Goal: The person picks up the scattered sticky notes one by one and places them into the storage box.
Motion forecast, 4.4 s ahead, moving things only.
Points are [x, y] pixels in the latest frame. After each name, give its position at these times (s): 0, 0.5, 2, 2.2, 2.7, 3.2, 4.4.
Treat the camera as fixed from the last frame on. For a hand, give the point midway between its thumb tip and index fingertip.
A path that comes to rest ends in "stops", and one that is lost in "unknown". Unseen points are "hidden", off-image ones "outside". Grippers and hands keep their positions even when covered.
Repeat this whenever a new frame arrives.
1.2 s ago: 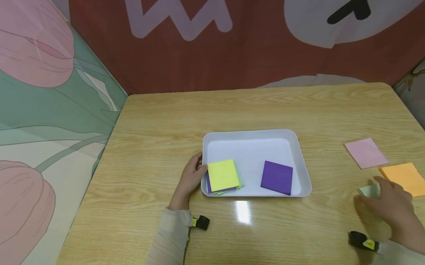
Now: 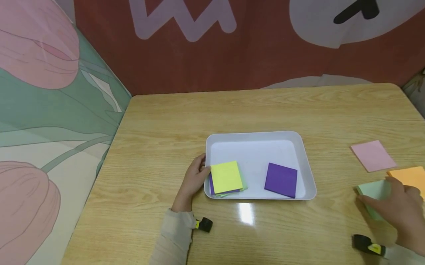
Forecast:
light green sticky note pad: [377, 194] [368, 187] [330, 173] [323, 173] [306, 170] [296, 171] [284, 173]
right hand: [380, 184] [369, 181] [328, 171] [322, 170] [306, 170] [295, 171] [282, 176]

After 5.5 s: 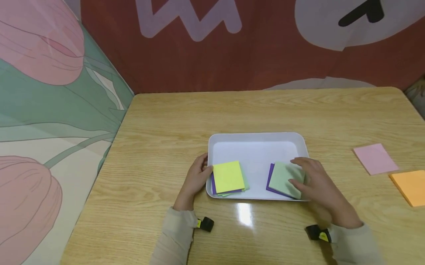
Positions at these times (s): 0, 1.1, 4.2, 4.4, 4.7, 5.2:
orange sticky note pad: [413, 188] [413, 188] [396, 182] [392, 179] [381, 174] [363, 167]
right hand: [292, 172] [370, 169] [404, 184] [399, 182] [385, 180] [365, 174]

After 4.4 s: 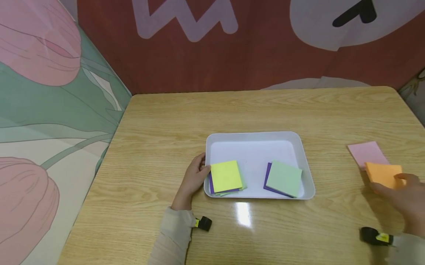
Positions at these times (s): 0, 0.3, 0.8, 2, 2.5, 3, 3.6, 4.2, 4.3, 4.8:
orange sticky note pad: [386, 177] [375, 172] [357, 165] [315, 158] [295, 160] [288, 164] [283, 168] [280, 172] stops
right hand: [393, 180] [380, 178] [360, 172] [319, 165] [300, 168] [292, 173] [288, 177] [285, 179] stops

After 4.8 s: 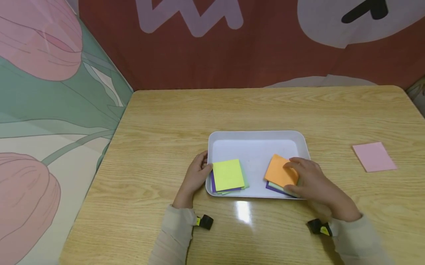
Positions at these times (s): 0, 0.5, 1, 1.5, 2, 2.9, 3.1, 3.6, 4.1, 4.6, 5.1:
pink sticky note pad: [375, 157] [375, 157] [375, 157] [375, 157] [375, 157] [371, 156] [371, 157] [369, 156] [358, 155] [346, 154] [336, 153]
right hand: [288, 178] [313, 160] [337, 156] [358, 157] [366, 161] [372, 163] [374, 162] [372, 161] [359, 161] [348, 161] [340, 159]

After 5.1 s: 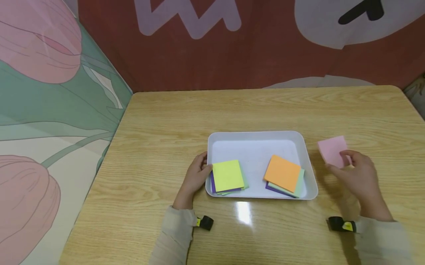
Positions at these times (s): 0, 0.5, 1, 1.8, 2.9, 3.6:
pink sticky note pad: [334, 152] [320, 152] [302, 157] [291, 163] [282, 169] hidden
right hand: [338, 159] [325, 159] [308, 167] [297, 172] [288, 179] unknown

